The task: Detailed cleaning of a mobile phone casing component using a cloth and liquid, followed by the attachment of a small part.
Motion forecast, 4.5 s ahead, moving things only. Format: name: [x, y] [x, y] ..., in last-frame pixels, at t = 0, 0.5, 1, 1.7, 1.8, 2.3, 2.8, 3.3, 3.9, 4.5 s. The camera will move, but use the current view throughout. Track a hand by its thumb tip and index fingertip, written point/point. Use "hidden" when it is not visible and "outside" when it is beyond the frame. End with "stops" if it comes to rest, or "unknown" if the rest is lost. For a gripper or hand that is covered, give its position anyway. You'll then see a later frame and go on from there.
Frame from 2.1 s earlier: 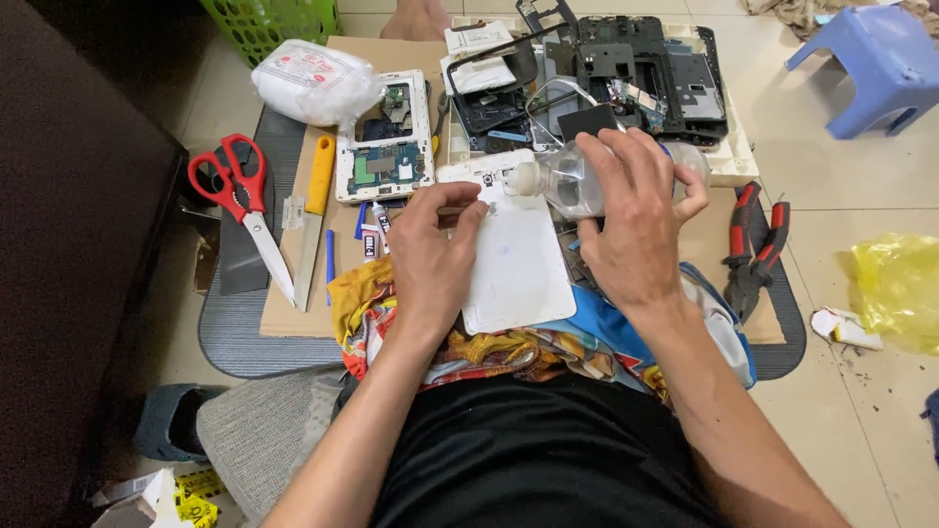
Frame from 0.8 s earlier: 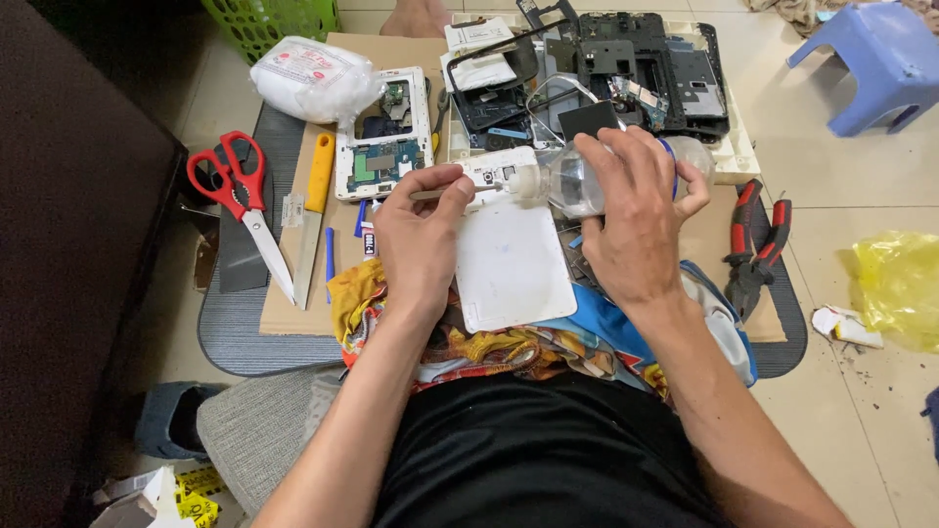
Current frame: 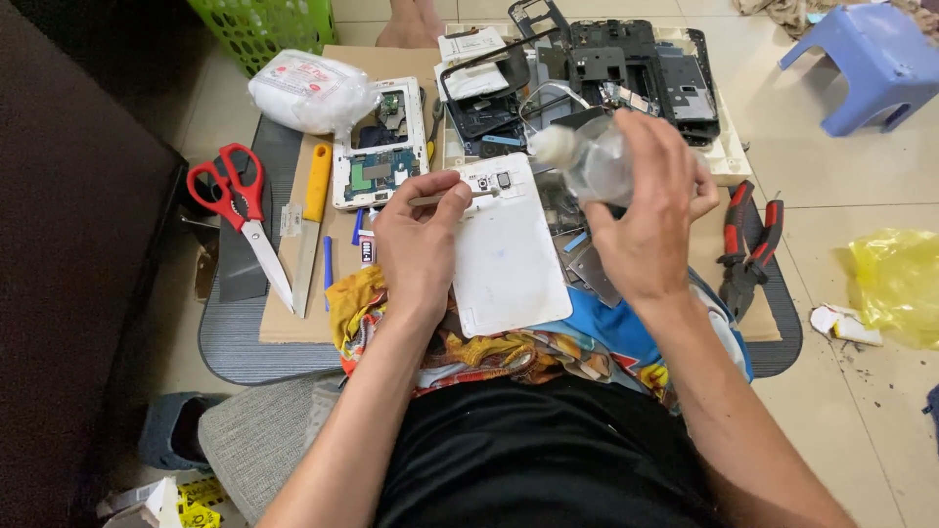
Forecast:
clear plastic bottle: [609, 164] [756, 142] [760, 159] [750, 167] stops
metal tweezers: [452, 197] [457, 192] [454, 190] [464, 198] [466, 200] [486, 213] [477, 210] [479, 216] [464, 203] [465, 229]
left hand: [464, 193]/[459, 180] [470, 188]/[468, 177] [465, 184]/[463, 173] [480, 192]/[471, 177] [479, 194]/[470, 179] [484, 222]/[491, 210] [490, 212]/[497, 202] [500, 217]/[502, 208] [476, 199]/[480, 195] [480, 223]/[482, 222]
right hand: [590, 194]/[612, 116] [708, 156]/[829, 108] [710, 155]/[850, 151] [514, 214]/[504, 194] [517, 207]/[505, 196] [530, 202]/[518, 193] [530, 207]/[534, 191] [522, 211]/[536, 192] [498, 232]/[523, 195] [491, 239]/[526, 196]

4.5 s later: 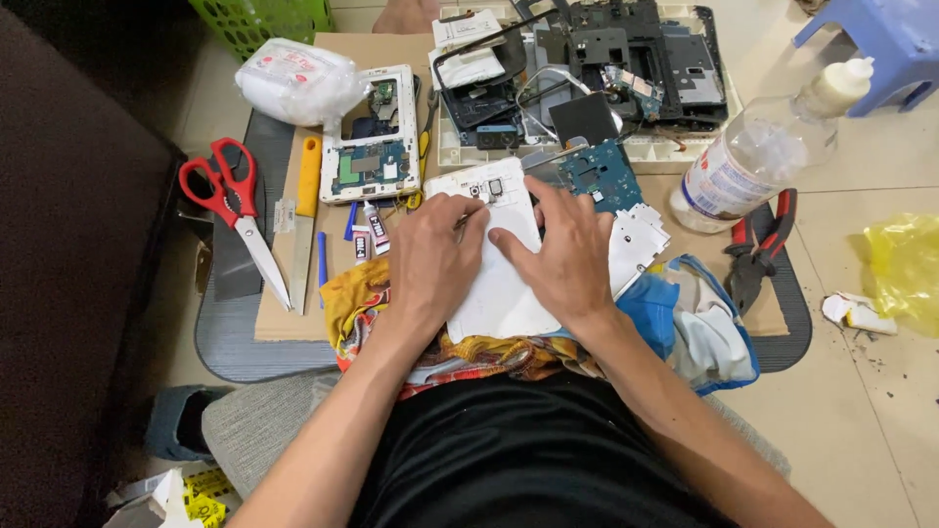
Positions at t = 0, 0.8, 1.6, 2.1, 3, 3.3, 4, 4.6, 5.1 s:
metal tweezers: [464, 220] [457, 217] [457, 214] [459, 219] [461, 208] [458, 210] [452, 206] [470, 186] hidden
left hand: [479, 213]/[481, 212] [474, 207]/[478, 206] [472, 204]/[480, 203] [474, 204]/[482, 206] [480, 198]/[484, 195] [482, 197]/[487, 195] [473, 199]/[475, 194] [485, 185]/[481, 188] [487, 182]/[482, 190]
right hand: [491, 230]/[527, 184] [492, 235]/[526, 186] [493, 235]/[527, 186] [491, 235]/[525, 186] [502, 214]/[515, 176] [497, 193]/[483, 180] [493, 200]/[497, 177] [478, 214]/[493, 193] [477, 215]/[492, 194]

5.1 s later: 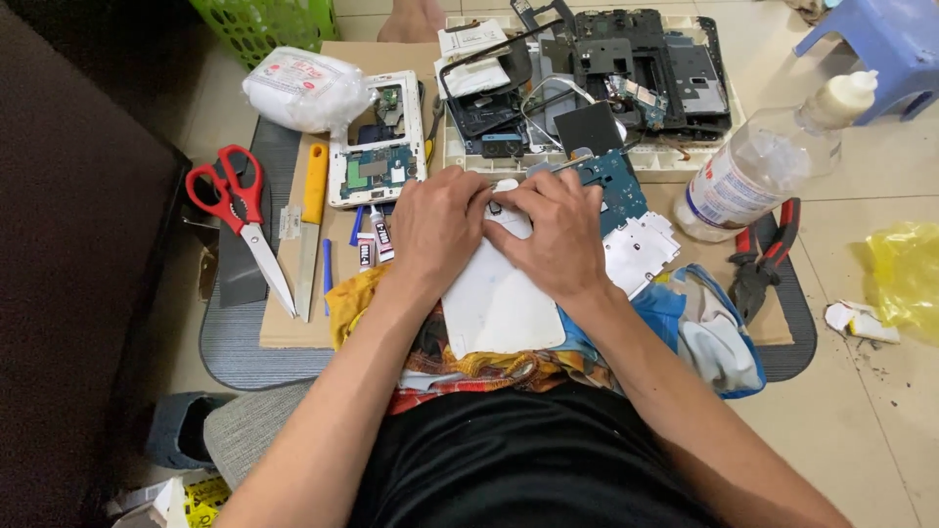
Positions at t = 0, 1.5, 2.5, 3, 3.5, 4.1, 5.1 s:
left hand: [489, 189]/[484, 197] [432, 206]/[430, 208] [437, 199]/[438, 198] [454, 200]/[453, 204] stops
right hand: [479, 222]/[494, 201] [486, 216]/[497, 202] [461, 234]/[480, 180] [457, 237]/[480, 201] [460, 230]/[480, 187] [462, 231]/[480, 200] [464, 232]/[482, 200]

